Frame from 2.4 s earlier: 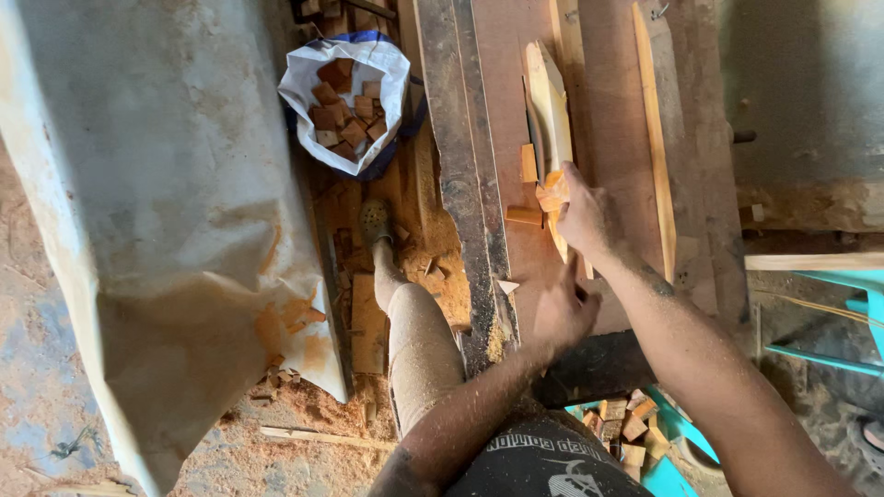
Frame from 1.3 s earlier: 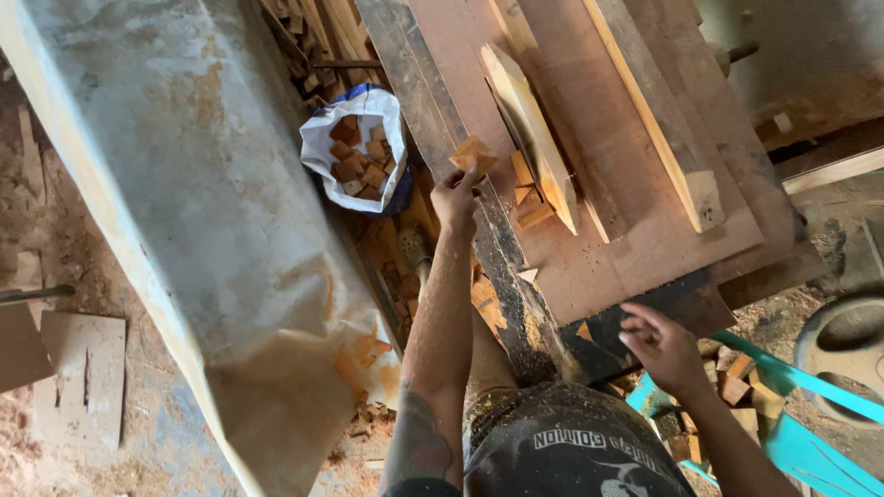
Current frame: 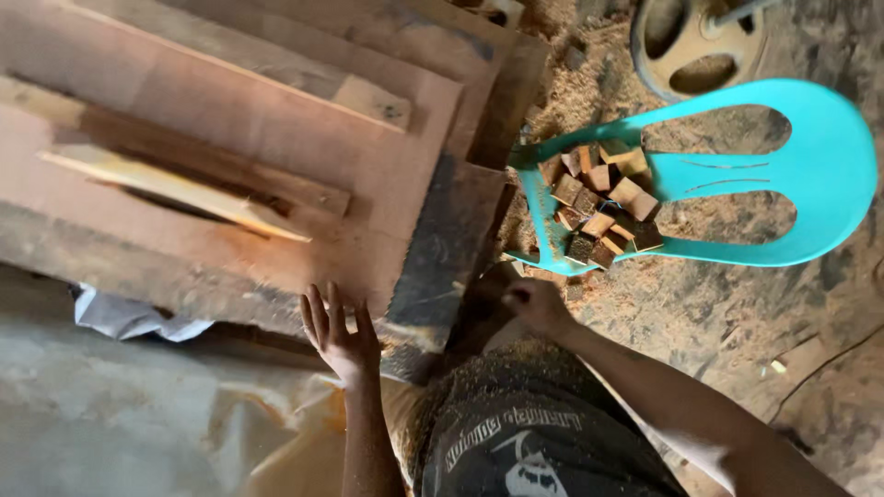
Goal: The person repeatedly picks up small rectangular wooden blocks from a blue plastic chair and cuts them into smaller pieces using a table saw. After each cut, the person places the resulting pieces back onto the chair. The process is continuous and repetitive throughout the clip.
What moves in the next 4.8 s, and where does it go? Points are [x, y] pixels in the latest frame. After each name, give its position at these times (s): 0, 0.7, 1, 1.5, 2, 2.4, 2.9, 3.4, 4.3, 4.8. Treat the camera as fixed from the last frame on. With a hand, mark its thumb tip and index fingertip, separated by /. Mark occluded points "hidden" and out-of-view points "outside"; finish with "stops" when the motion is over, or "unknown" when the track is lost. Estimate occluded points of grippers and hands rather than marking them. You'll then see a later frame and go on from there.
pale square wooden block: [580, 248] [590, 198] [565, 234] [346, 312] [240, 267] [214, 241] [150, 232] [137, 221] [279, 257] [224, 247]
left hand: [360, 300]/[333, 285] [361, 352]/[347, 357] [441, 316]/[426, 303] [339, 307]/[343, 276] [304, 286]/[275, 273] [303, 256]/[250, 249] outside outside [298, 268]/[289, 250] [302, 258]/[254, 253]
right hand: [503, 297]/[509, 293] [586, 181]/[582, 194] [586, 247]/[542, 226] [393, 317]/[338, 265] [280, 271]/[222, 239] [235, 254]/[174, 224] [181, 231]/[121, 209] [164, 230]/[110, 206] [300, 270]/[241, 251] [243, 253]/[185, 228]

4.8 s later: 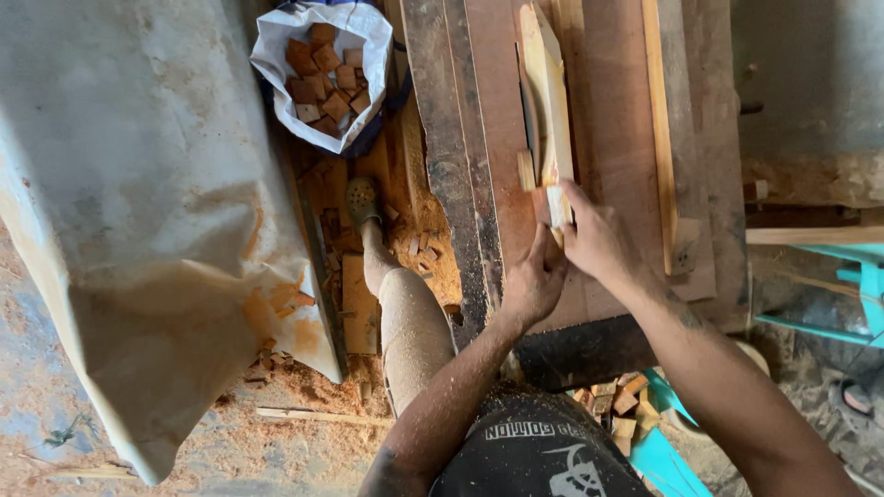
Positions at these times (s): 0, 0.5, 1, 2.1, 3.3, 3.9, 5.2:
pale square wooden block: [552, 206] [540, 157] [566, 215] [553, 179] [567, 278] [559, 229] [546, 142]
left hand: [559, 262]/[536, 220] [579, 284]/[566, 254] [549, 263]/[555, 259] [576, 241]/[548, 198] [549, 268]/[561, 256] [569, 292]/[557, 270] [581, 315]/[570, 278]
right hand: [562, 225]/[562, 176] [554, 176]/[552, 129] [576, 233]/[576, 190] [561, 191]/[571, 150] [585, 297]/[577, 247] [567, 243]/[578, 199] [550, 155]/[557, 111]

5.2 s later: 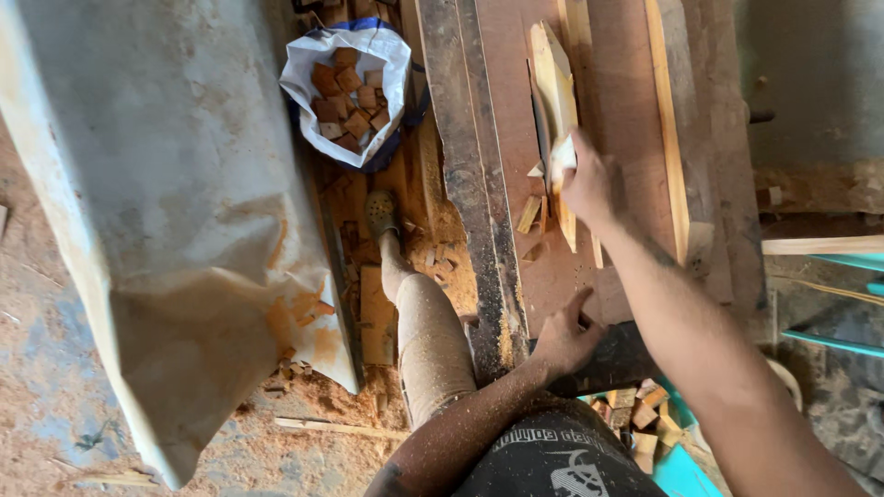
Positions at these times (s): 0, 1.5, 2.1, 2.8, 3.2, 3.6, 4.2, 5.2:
pale square wooden block: [562, 156] [434, 263] [419, 252] [366, 118] stops
dark brown wooden block: hidden hidden hidden hidden [626, 436] [619, 427] [656, 418] [535, 262]
thin wood offcut: [529, 214] [529, 214] [529, 214] [523, 369] hidden hidden hidden hidden
left hand: [601, 327]/[589, 289] [433, 277]/[430, 282] [416, 264]/[415, 272] [393, 226]/[395, 217] [511, 316]/[501, 279] [479, 319]/[451, 291] [579, 378]/[580, 352] [517, 280]/[508, 261]
right hand: [566, 168]/[572, 125] [569, 339]/[582, 315] [549, 288]/[563, 242] [527, 380]/[529, 357] [563, 434]/[563, 440] [601, 415]/[604, 423] [629, 428]/[645, 402] [545, 290]/[552, 237]

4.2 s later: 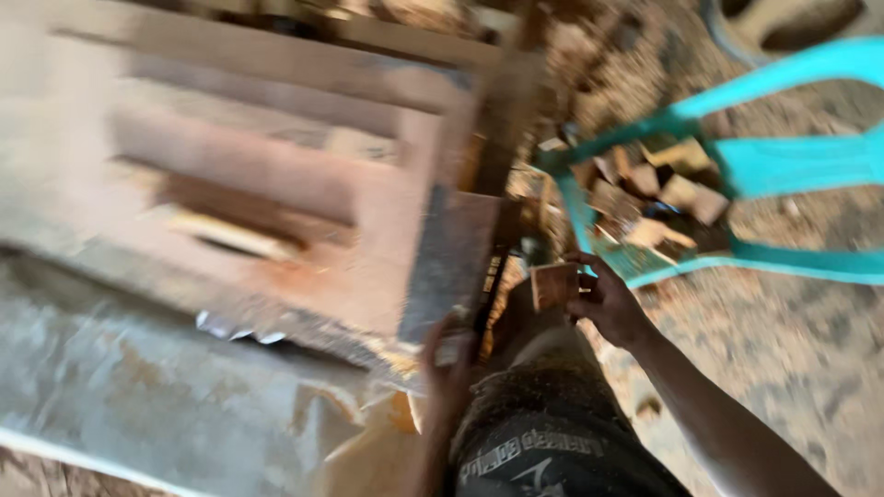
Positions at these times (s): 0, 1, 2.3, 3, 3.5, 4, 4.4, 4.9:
dark brown wooden block: [555, 286] [306, 346] [219, 278] [532, 339] hidden hidden hidden hidden
brown wooden block with pale sides: hidden hidden hidden hidden [593, 229] [554, 300] [416, 339] [338, 279]
left hand: [462, 340]/[443, 320] [326, 358]/[316, 350] [346, 343]/[346, 324] [335, 384]/[366, 378] [485, 404]/[488, 396] [477, 370]/[479, 347] [371, 389]/[379, 365] [340, 350]/[347, 351]
right hand: [571, 302]/[570, 258] [321, 360]/[282, 330] [231, 301]/[204, 279] [532, 336]/[533, 319] [575, 255]/[593, 213] [551, 335]/[541, 280] [392, 403]/[361, 349] [305, 341]/[260, 311]

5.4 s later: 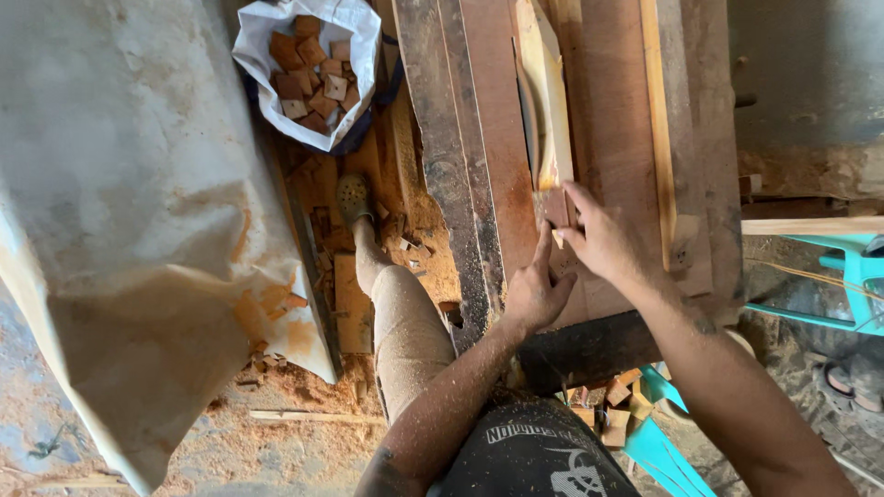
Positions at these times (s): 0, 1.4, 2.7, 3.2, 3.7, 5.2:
brown wooden block with pale sides: [555, 208] [569, 260] [554, 146] [566, 239] [562, 244] [559, 259]
left hand: [569, 276]/[538, 222] [549, 256]/[560, 236] [582, 294]/[572, 264] [546, 251]/[559, 244] [543, 245]/[550, 235] [549, 272]/[557, 265]
right hand: [560, 233]/[568, 181] [591, 280]/[576, 227] [567, 165]/[565, 116] [578, 265]/[593, 222] [581, 264]/[577, 213] [582, 288]/[597, 258]

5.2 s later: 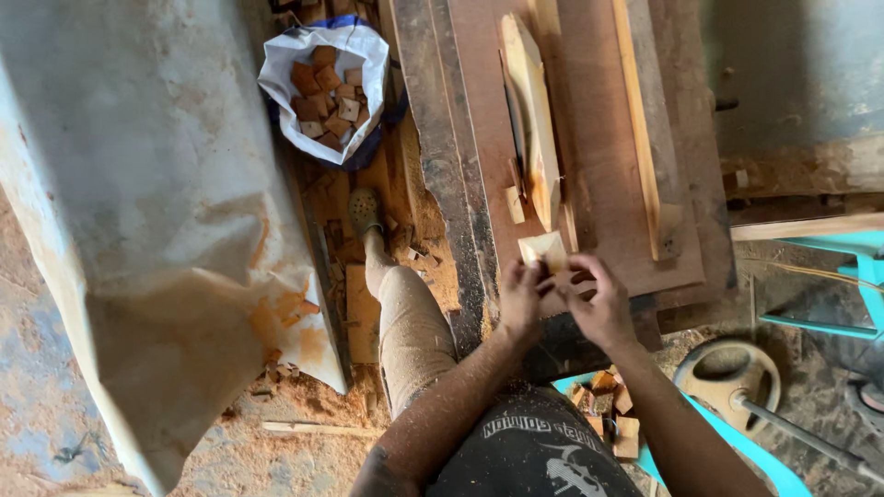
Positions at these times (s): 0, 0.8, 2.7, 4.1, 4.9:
brown wooden block with pale sides: [543, 253] [541, 222] [450, 252] hidden hidden
reddish-brown wooden block: hidden hidden hidden [666, 419] [565, 295]
left hand: [535, 267]/[543, 261] [534, 274]/[531, 265] [415, 262]/[442, 268] [525, 313]/[529, 290] [524, 277]/[514, 248]
right hand: [565, 279]/[577, 249] [553, 246]/[549, 211] [564, 372]/[575, 329] [677, 433]/[663, 404] [564, 320]/[587, 280]

